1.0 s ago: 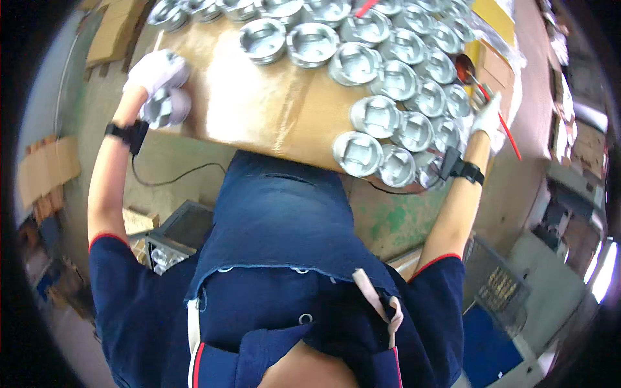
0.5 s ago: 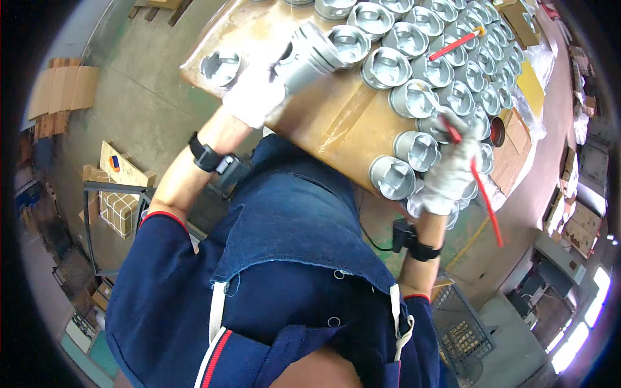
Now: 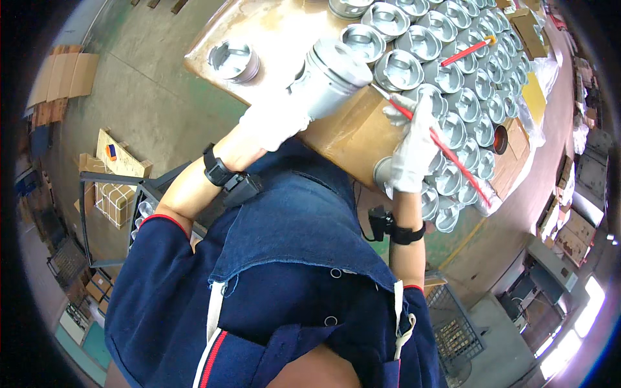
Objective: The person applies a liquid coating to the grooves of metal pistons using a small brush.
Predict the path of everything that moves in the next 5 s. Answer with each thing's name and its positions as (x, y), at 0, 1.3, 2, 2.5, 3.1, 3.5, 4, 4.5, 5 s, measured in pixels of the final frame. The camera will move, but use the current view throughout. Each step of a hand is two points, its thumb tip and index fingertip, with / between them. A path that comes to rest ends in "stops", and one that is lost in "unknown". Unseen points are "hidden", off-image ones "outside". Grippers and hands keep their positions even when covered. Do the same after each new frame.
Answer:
red-handled brush: (436, 142) (507, 181) (504, 180) (426, 157) (382, 139) (402, 126) (336, 113) (207, 148) (206, 171)
silver metal piston: (330, 78) (322, 20) stops
silver metal piston: (234, 62) (238, 61) (321, 72) (329, 84) (292, 90) (280, 5) stops
silver metal piston: hidden hidden hidden hidden hidden hidden (162, 262) (177, 256) (169, 264)
silver metal piston: hidden hidden hidden hidden hidden hidden (168, 247) (187, 236) (184, 247)
left hand: (307, 107)/(313, 83) (246, 51)/(239, 43) (302, 74)/(306, 59) (315, 113)/(317, 92) (294, 81)/(292, 81) (294, 10)/(292, 7) (204, 146)/(194, 138) (188, 238)/(182, 237) (180, 252)/(176, 247)
right hand: (419, 104)/(399, 98) (508, 159)/(498, 157) (507, 144)/(490, 133) (408, 111)/(389, 104) (312, 104)/(321, 121) (362, 91)/(347, 113) (295, 99)/(298, 124) (188, 148)/(206, 165) (172, 181)/(186, 186)

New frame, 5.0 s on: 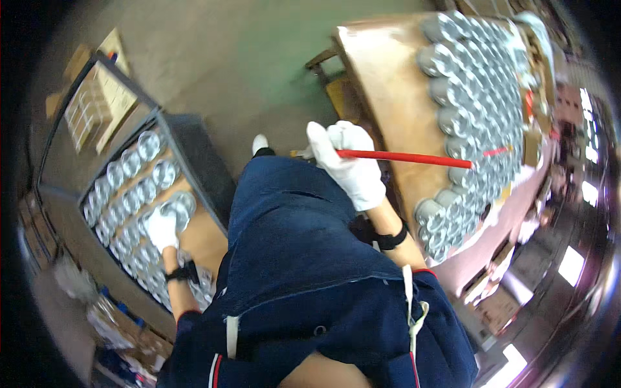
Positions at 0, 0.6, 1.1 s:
red-handled brush: (383, 156) (480, 242) (476, 237)
silver metal piston: (155, 223) (463, 166) (474, 174)
silver metal piston: (180, 208) (407, 165) (414, 158)
left hand: (169, 212)/(163, 204) (401, 145)/(403, 137) (437, 133)/(426, 115)
right hand: (311, 137)/(319, 151) (491, 223)/(482, 215) (482, 222)/(476, 218)

